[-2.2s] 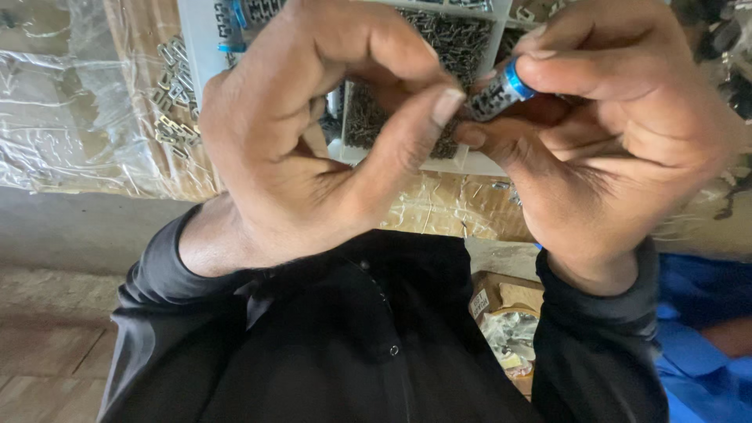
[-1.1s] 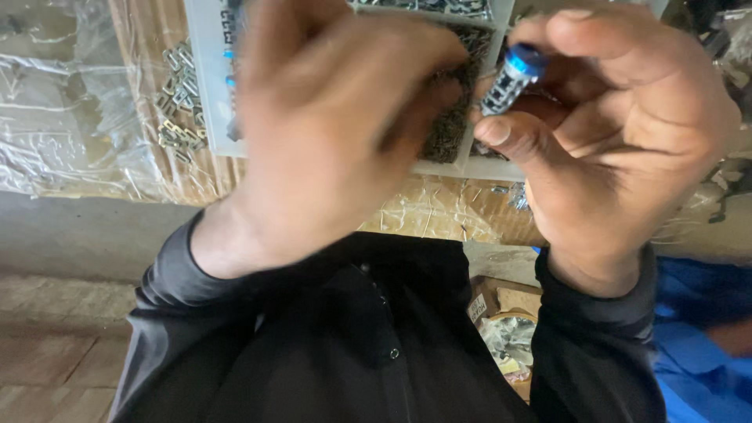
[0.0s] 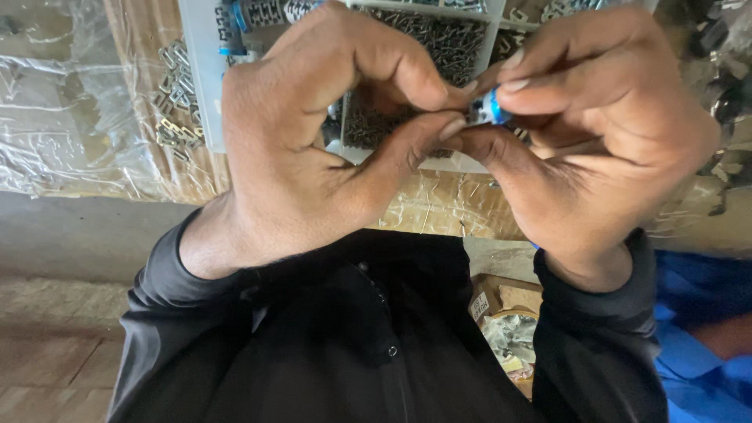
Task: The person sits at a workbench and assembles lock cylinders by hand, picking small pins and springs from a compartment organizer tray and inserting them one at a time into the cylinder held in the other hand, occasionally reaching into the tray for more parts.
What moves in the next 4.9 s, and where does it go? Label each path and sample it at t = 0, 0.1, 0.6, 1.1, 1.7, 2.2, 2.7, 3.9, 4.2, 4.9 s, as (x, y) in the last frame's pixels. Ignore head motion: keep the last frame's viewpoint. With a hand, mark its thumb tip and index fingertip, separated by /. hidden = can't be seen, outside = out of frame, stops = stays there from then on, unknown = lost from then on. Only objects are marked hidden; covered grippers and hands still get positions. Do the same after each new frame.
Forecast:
grey lock cylinder with blue cap: (485, 109) (481, 112) (460, 127) (497, 86) (503, 85) (598, 292) (509, 288) (591, 262) (392, 291) (367, 289)
left hand: (439, 112)/(405, 103) (438, 112)/(414, 99) (438, 145)/(412, 99) (417, 104)/(414, 84) (394, 90)/(408, 80) (493, 183)/(500, 153) unknown
right hand: (468, 125)/(518, 80) (465, 120)/(513, 82) (454, 132)/(493, 96) (479, 102)/(528, 52) (482, 106)/(538, 47) (579, 304)/(623, 281) (509, 308)/(524, 291) (624, 259)/(603, 215) (398, 314)/(407, 276) (367, 307)/(376, 279)

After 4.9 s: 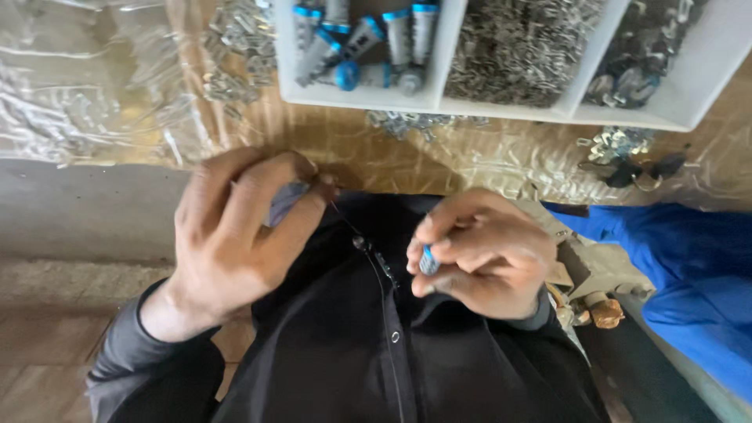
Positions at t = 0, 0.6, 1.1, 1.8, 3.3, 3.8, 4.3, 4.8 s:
grey lock cylinder with blue cap: (429, 260) (475, 234) (435, 286) (494, 243) (523, 241) (504, 234) (468, 245) (492, 240)
left hand: (332, 188)/(333, 166) (398, 212)/(420, 216) (431, 263)/(450, 245) (476, 252)/(491, 252) (409, 181)/(426, 181) (492, 241)/(513, 233) (435, 224)/(451, 205) (414, 194)/(437, 186)
right hand: (427, 278)/(440, 248) (465, 256)/(489, 215) (434, 293)/(443, 263) (481, 269)/(496, 233) (504, 269)/(543, 226) (479, 265)/(505, 218) (459, 272)/(475, 231) (478, 265)/(504, 221)

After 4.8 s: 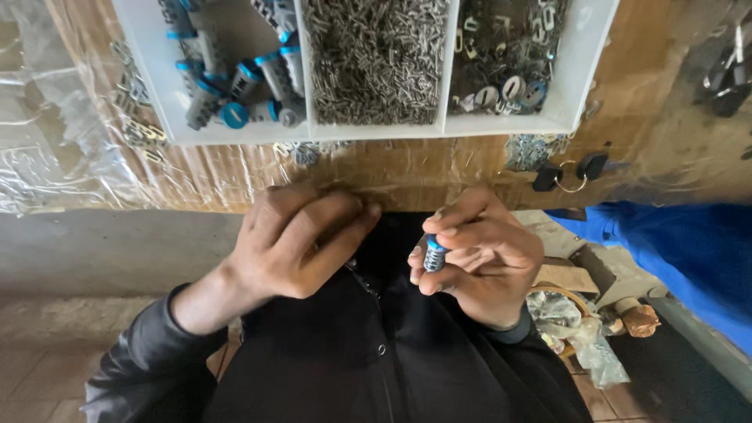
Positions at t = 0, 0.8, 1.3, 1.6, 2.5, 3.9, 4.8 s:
grey lock cylinder with blue cap: (434, 254) (355, 263) (366, 267) (369, 284) (380, 272) (378, 300) (413, 242)
left hand: (359, 214)/(373, 205) (335, 280)/(336, 272) (282, 217)/(254, 182) (240, 192)/(188, 150) (251, 221)/(242, 200) (369, 307)/(362, 281) (398, 266)/(404, 257)
right hand: (424, 279)/(442, 234) (361, 294)/(363, 252) (361, 298)/(364, 249) (369, 314)/(371, 266) (380, 302)/(385, 258) (386, 308)/(383, 267) (406, 274)/(414, 227)

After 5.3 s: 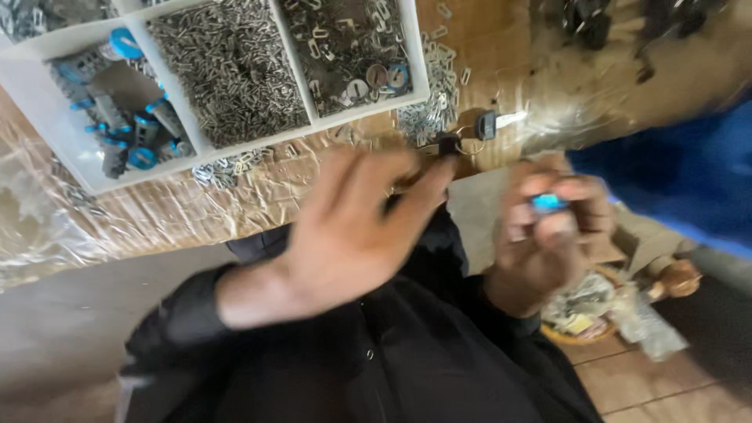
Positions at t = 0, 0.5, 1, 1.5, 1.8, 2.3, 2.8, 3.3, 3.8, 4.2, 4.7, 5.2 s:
grey lock cylinder with blue cap: (545, 206) (356, 244) hidden hidden hidden hidden hidden hidden hidden hidden hidden hidden
grey lock cylinder with blue cap: hidden hidden hidden hidden hidden (116, 121) (302, 23) (293, 58) (286, 56) (303, 37) (297, 58) (308, 25)
pair of black-headed keys on a ring: (470, 136) (292, 276) (256, 369) hidden hidden hidden hidden hidden hidden hidden hidden hidden
left hand: (414, 191)/(424, 163) (313, 279)/(298, 256) (243, 314)/(251, 291) (172, 93)/(138, 54) (167, 92)/(130, 59) (164, 100)/(133, 63) (245, 96)/(229, 76) (272, 84)/(228, 64) (278, 75)/(231, 49) (264, 76)/(237, 60) (255, 82)/(215, 74) (258, 51)/(226, 34)
right hand: (546, 233)/(554, 200) (376, 247)/(372, 228) (338, 274)/(320, 214) (259, 83)/(235, 29) (292, 70)/(286, 38) (296, 74)/(270, 21) (306, 12)/outside (305, 82)/(301, 20) (309, 75)/(299, 26) (307, 63)/outside (307, 74)/(307, 20) (315, 60)/outside

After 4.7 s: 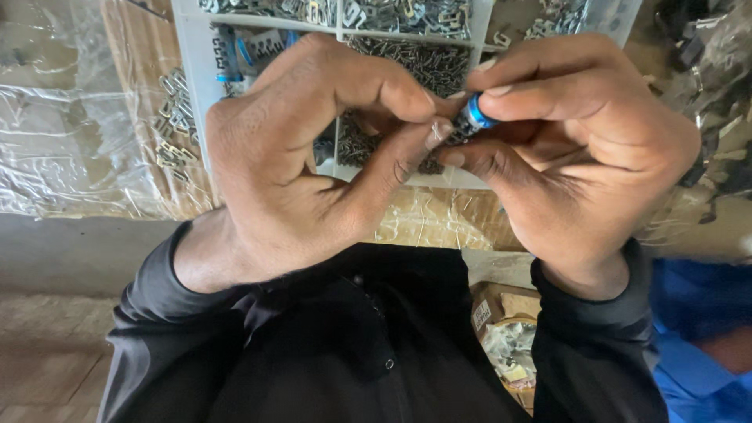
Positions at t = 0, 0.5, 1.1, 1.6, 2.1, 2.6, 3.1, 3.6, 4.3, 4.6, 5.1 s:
grey lock cylinder with blue cap: (468, 121) (482, 90) (471, 115) (477, 99) (467, 111) (471, 130) (460, 120) (476, 103) (474, 114) (484, 98) (471, 133)
left hand: (416, 126)/(394, 113) (426, 96)/(418, 78) (423, 131)/(420, 119) (418, 112)/(412, 88) (421, 129)/(414, 113) (438, 145)/(425, 125) (464, 120)/(453, 91) (405, 120)/(415, 109) (433, 117)/(420, 98) (427, 108)/(411, 92) (431, 134)/(405, 109)
right hand: (460, 132)/(487, 89) (470, 121)/(512, 59) (465, 147)/(490, 91) (479, 117)/(501, 55) (459, 138)/(492, 77) (449, 148)/(481, 100) (449, 135)/(484, 90) (465, 132)/(504, 71) (466, 135)/(498, 86) (469, 124)/(508, 61) (450, 156)/(495, 111)

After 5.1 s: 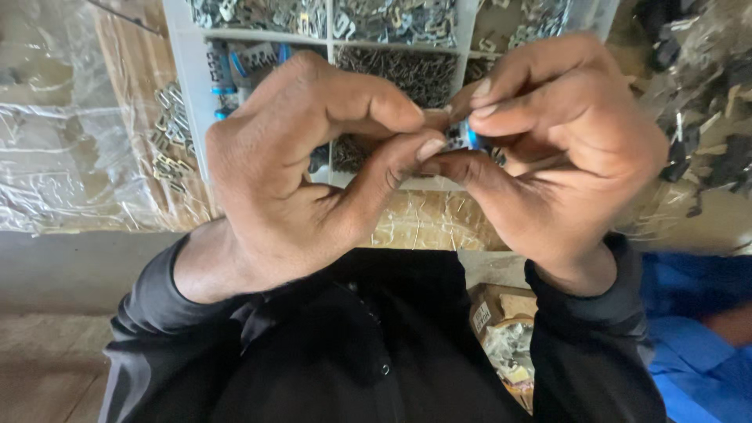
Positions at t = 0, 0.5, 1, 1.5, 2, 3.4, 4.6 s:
grey lock cylinder with blue cap: (461, 136) (506, 101) (613, 165) (575, 302) (517, 284) (598, 282) (484, 294)
left hand: (422, 138)/(396, 115) (438, 198)/(458, 145) outside (731, 238)/outside unknown
right hand: (442, 160)/(484, 114) (483, 121)/(527, 81) (587, 171)/(680, 102) (560, 311)/(602, 304) (502, 299)/(536, 287) (574, 308)/(640, 280) (474, 315)/(505, 289)

